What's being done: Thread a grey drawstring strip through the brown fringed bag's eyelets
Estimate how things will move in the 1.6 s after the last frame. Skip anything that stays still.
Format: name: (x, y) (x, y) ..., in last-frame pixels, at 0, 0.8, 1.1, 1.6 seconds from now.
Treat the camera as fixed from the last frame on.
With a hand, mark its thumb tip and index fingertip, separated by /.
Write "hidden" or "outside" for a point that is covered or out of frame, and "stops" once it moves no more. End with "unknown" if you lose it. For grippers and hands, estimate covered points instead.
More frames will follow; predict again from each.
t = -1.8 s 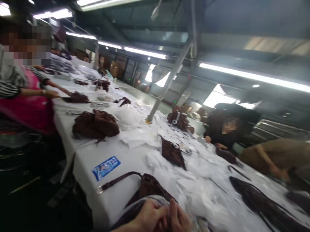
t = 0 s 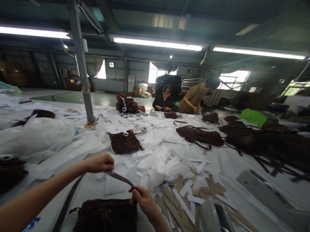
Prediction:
grey strap strip: (120, 178) (125, 194) (125, 193) (126, 202)
left hand: (112, 169)/(108, 171) (127, 187)/(123, 192) (122, 186)/(119, 191) (125, 193)/(122, 197)
right hand: (134, 187)/(130, 193) (137, 189)/(130, 201) (133, 194)/(132, 207) (136, 199)/(129, 209)

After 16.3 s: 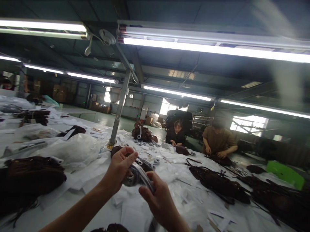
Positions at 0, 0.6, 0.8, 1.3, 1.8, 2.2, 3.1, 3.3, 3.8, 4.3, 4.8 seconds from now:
grey strap strip: (136, 174) (138, 180) (135, 177) (140, 191) (144, 195) (144, 174) (123, 183) (132, 189) (129, 189) (137, 204) (138, 200)
left hand: (138, 151)/(132, 154) (144, 160)/(138, 163) (137, 156)/(131, 160) (148, 180)/(144, 182) (156, 180)/(152, 179) (144, 153)/(140, 159) (123, 164)/(118, 169) (135, 168)/(129, 174) (128, 164)/(124, 169) (131, 180)/(135, 188) (136, 177)/(133, 186)
right hand: (139, 188)/(141, 182) (143, 185)/(144, 182) (134, 186)/(136, 184) (134, 201)/(134, 193) (144, 194)/(143, 193) (158, 182)/(155, 192) outside/(158, 217) (154, 200)/(151, 185) (134, 203)/(133, 193) (135, 208)/(136, 208) (139, 202)/(137, 205)

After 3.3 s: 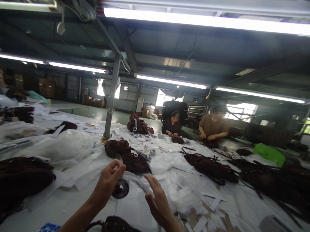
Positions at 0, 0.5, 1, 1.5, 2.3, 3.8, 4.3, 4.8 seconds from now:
grey strap strip: (122, 187) (119, 187) (129, 200) (130, 197) (133, 203) outside outside outside
left hand: (125, 164)/(119, 171) (116, 160)/(113, 166) (122, 176)/(128, 184) (126, 173)/(124, 182) (130, 179)/(126, 189) unknown
right hand: (148, 196)/(145, 179) (124, 201)/(126, 189) (128, 203)/(130, 202) (131, 199)/(130, 200) (139, 209)/(136, 207) outside outside (185, 226)/(180, 226)

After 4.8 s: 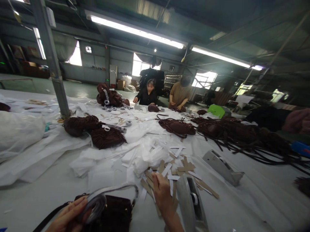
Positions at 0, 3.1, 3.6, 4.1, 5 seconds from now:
grey strap strip: (96, 208) (90, 222) (90, 227) (91, 224) (99, 231)
brown cardboard strip: hidden (90, 228) (91, 219) (94, 208) (98, 216)
left hand: (87, 202)/(87, 214) (85, 227)/(93, 217) (86, 231)/outside (93, 199)/(90, 214) outside/(102, 228)

